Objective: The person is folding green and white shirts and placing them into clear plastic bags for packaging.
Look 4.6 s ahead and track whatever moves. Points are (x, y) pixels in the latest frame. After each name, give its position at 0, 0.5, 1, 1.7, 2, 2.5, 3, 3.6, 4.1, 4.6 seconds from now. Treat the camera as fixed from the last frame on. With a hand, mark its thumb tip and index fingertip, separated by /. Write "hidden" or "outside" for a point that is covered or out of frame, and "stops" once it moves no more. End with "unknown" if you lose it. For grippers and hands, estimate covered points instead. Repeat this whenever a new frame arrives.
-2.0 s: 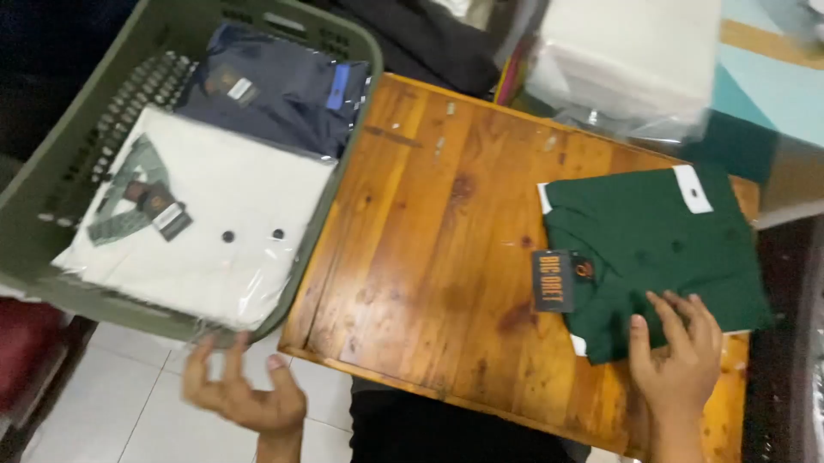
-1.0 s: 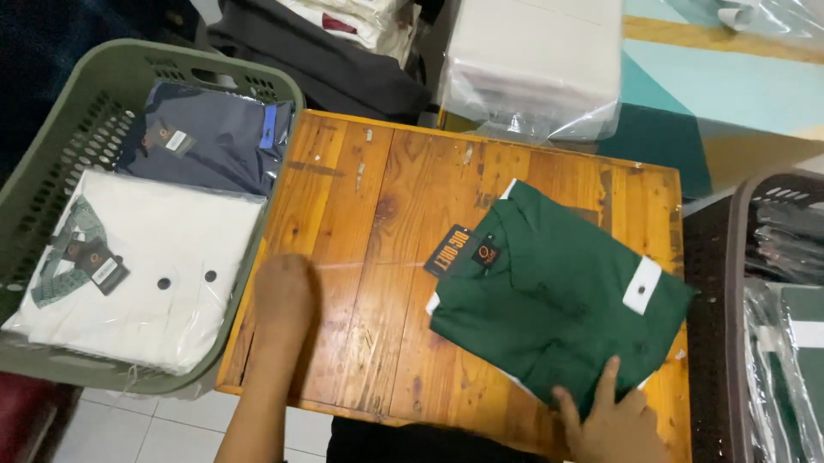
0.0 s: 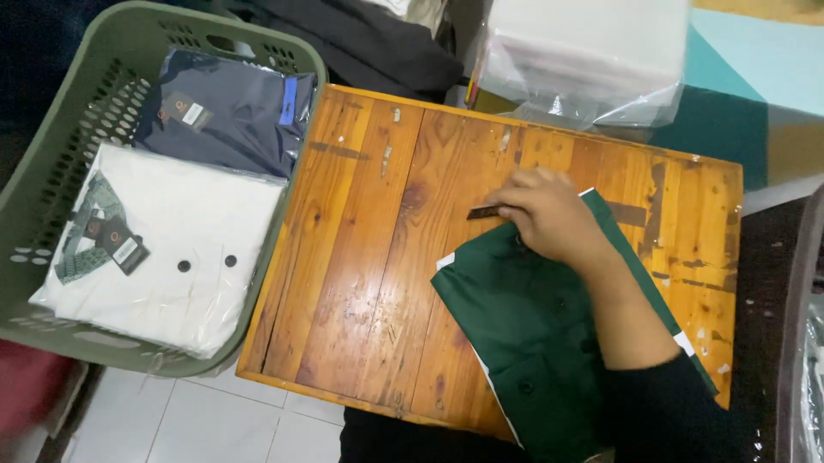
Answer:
folded green and white shirt: (566, 328) (562, 324) (545, 306) (528, 314) (526, 318) (526, 318) (527, 316) (526, 313) (527, 314) (536, 317)
left hand: (147, 455)/(142, 445) (430, 297)/(441, 267) (537, 253)/(566, 223) (512, 289)/(527, 257) (511, 285)/(528, 248) (524, 291)/(527, 268) (526, 304)/(533, 257) (521, 353)/(529, 248) (505, 272)/(514, 222) (473, 225)/(486, 192)
right hand: (502, 211)/(485, 206) (598, 359)/(582, 343) (595, 366)/(632, 332) (543, 263)/(537, 242) (554, 262)/(552, 252) (555, 259)/(557, 258) (552, 256)/(558, 254) (543, 294)/(540, 257) (546, 293)/(548, 250) (607, 198)/(606, 180)

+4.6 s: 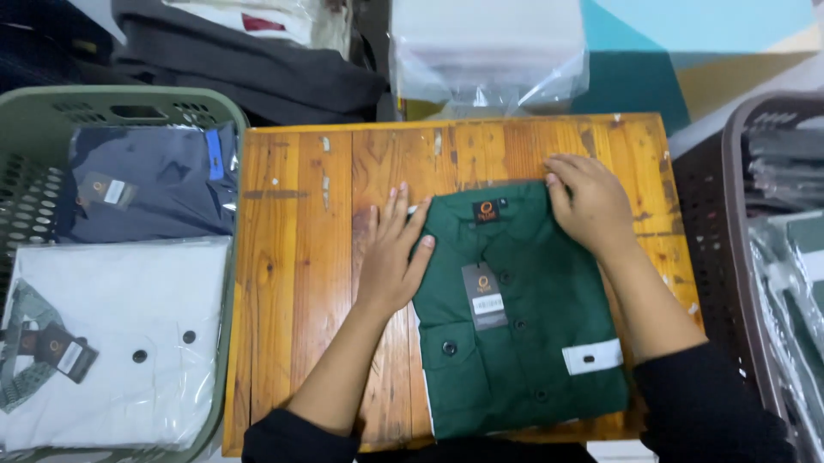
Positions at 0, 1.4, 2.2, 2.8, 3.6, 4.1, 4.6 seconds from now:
folded green and white shirt: (515, 309) (498, 297) (512, 318) stops
clear plastic bag: hidden hidden (470, 202) (397, 260) (436, 293) (392, 281) (353, 235)
left hand: (428, 239)/(432, 204) (420, 233)/(415, 229) (423, 264)/(451, 249) (383, 357)/(356, 313) (375, 421)/(381, 386) (315, 326)/(267, 284) (260, 233)/(255, 231)
right hand: (548, 179)/(543, 162) (529, 121)/(537, 121) (500, 314)/(486, 301) (540, 327)/(571, 283) (526, 202)/(531, 192) (486, 172)/(486, 169) (442, 190)/(450, 207)

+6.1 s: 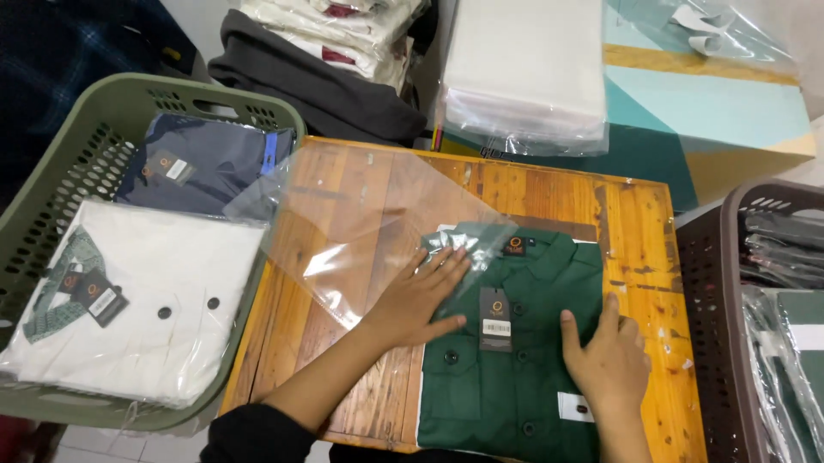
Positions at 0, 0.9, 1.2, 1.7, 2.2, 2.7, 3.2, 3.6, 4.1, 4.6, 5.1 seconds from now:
folded green and white shirt: (512, 341) (550, 350) (549, 390) (515, 377) (524, 358) (524, 340) (496, 323) (497, 325) (501, 325) (482, 323) (458, 309)
clear plastic bag: (371, 231) (401, 203) (422, 217) (476, 225) (474, 237) (479, 248) (431, 247) (396, 231) (393, 239) (382, 234) (383, 229)
left hand: (465, 321)/(468, 260) (421, 259)/(441, 239) (445, 284)/(468, 261) (430, 284)/(442, 273) (455, 300)/(462, 266) (443, 325)/(451, 294) (348, 234)/(381, 208) (383, 243)/(391, 218) (395, 361)/(387, 330) (386, 345)/(390, 329) (382, 340)/(377, 346)
right hand: (569, 312)/(614, 294) (581, 289)/(604, 279) (543, 339)/(544, 326) (478, 297)/(477, 289) (513, 273)/(519, 268) (520, 259)/(543, 237) (432, 382)/(430, 343) (430, 399)/(430, 354) (441, 379)/(433, 357) (441, 361)/(437, 347) (415, 341)/(414, 327)

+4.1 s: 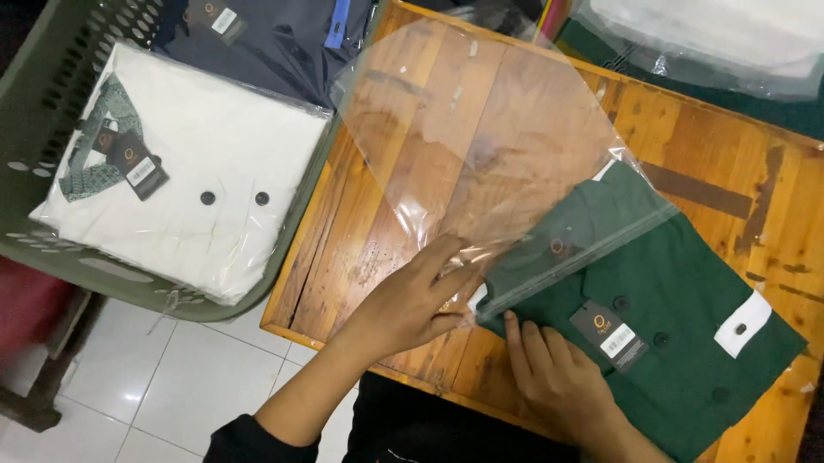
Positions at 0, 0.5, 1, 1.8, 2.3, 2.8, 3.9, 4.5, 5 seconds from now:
folded green and white shirt: (637, 315) (629, 318) (616, 298) (599, 283) (604, 275) (661, 332) stops
clear plastic bag: (496, 167) (490, 159) (490, 152) (489, 149) (494, 149) (484, 165) (557, 171) (622, 201) (616, 200)
left hand: (467, 313)/(467, 278) (467, 298)/(475, 281) (462, 290)/(453, 296) (455, 281)/(440, 293) (458, 283)/(448, 290) (476, 305)/(481, 318) (521, 290)/(518, 234) (482, 215)/(491, 190) (486, 206)/(475, 217)
right hand: (515, 343)/(509, 316) (525, 327)/(523, 310) (500, 300)/(502, 283) (480, 292)/(485, 288) (476, 322)/(473, 296) (664, 174)/(659, 172) (721, 231)/(706, 216) (724, 321)/(704, 311) (695, 300)/(686, 301)

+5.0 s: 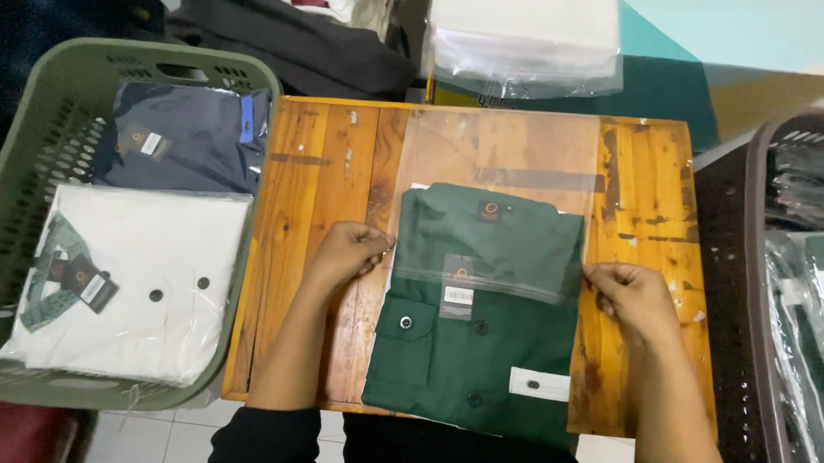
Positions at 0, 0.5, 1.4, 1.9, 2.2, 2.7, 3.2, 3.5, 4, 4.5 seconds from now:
folded green and white shirt: (479, 311) (479, 311) (480, 306) (491, 186) (492, 232) (495, 251) (500, 269) (489, 268) (482, 238) (483, 265)
clear plastic bag: (496, 206) (493, 225) (482, 303) (500, 189) (498, 250) (495, 269) (495, 284) (487, 290) (487, 281) (489, 284)
left hand: (393, 239)/(387, 250) (386, 279)/(380, 292) (368, 396)/(367, 411) (394, 265)/(394, 272) (391, 334)/(379, 352) (470, 312)/(448, 249) (470, 264)/(452, 208) (480, 232)/(468, 182) (487, 241)/(466, 181) (482, 294)/(476, 236)
right hand: (588, 269)/(584, 272) (590, 311)/(583, 321) (592, 424)/(590, 433) (606, 292)/(595, 302) (610, 353)/(600, 357) (531, 298)/(549, 251) (524, 261)/(546, 203) (490, 230)/(502, 179) (487, 230)/(498, 181) (514, 287)/(520, 235)

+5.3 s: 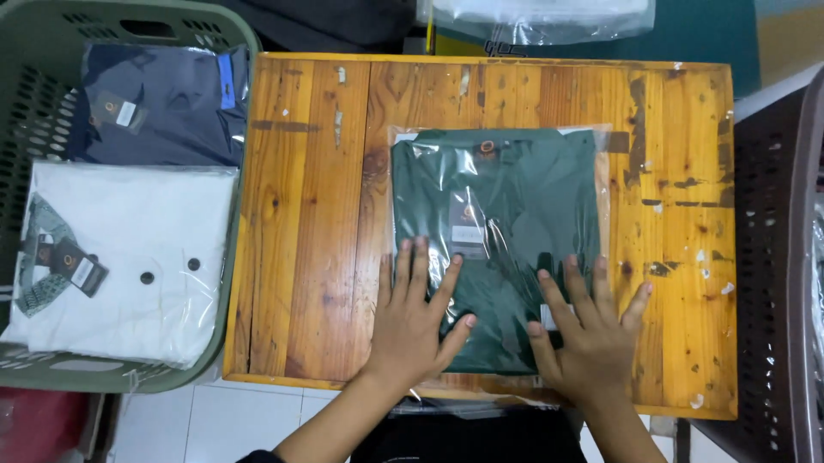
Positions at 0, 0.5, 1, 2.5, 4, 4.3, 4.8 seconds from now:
folded green and white shirt: (497, 251) (499, 261) (499, 269) (590, 272) (501, 169) (498, 184) (507, 182)
clear plastic bag: (498, 264) (499, 274) (498, 283) (598, 273) (501, 183) (498, 198) (507, 195)
left hand: (472, 316)/(457, 256) (440, 301)/(394, 248) (425, 246)/(431, 225) (473, 211)/(495, 209) (469, 271)/(483, 215) (459, 329)/(489, 262) (463, 344)/(499, 281)
right hand: (530, 319)/(541, 271) (496, 373)/(509, 321) (476, 432)/(469, 344) (662, 251)/(666, 216) (572, 270)/(587, 214) (565, 251)/(574, 197) (613, 199)/(636, 134)

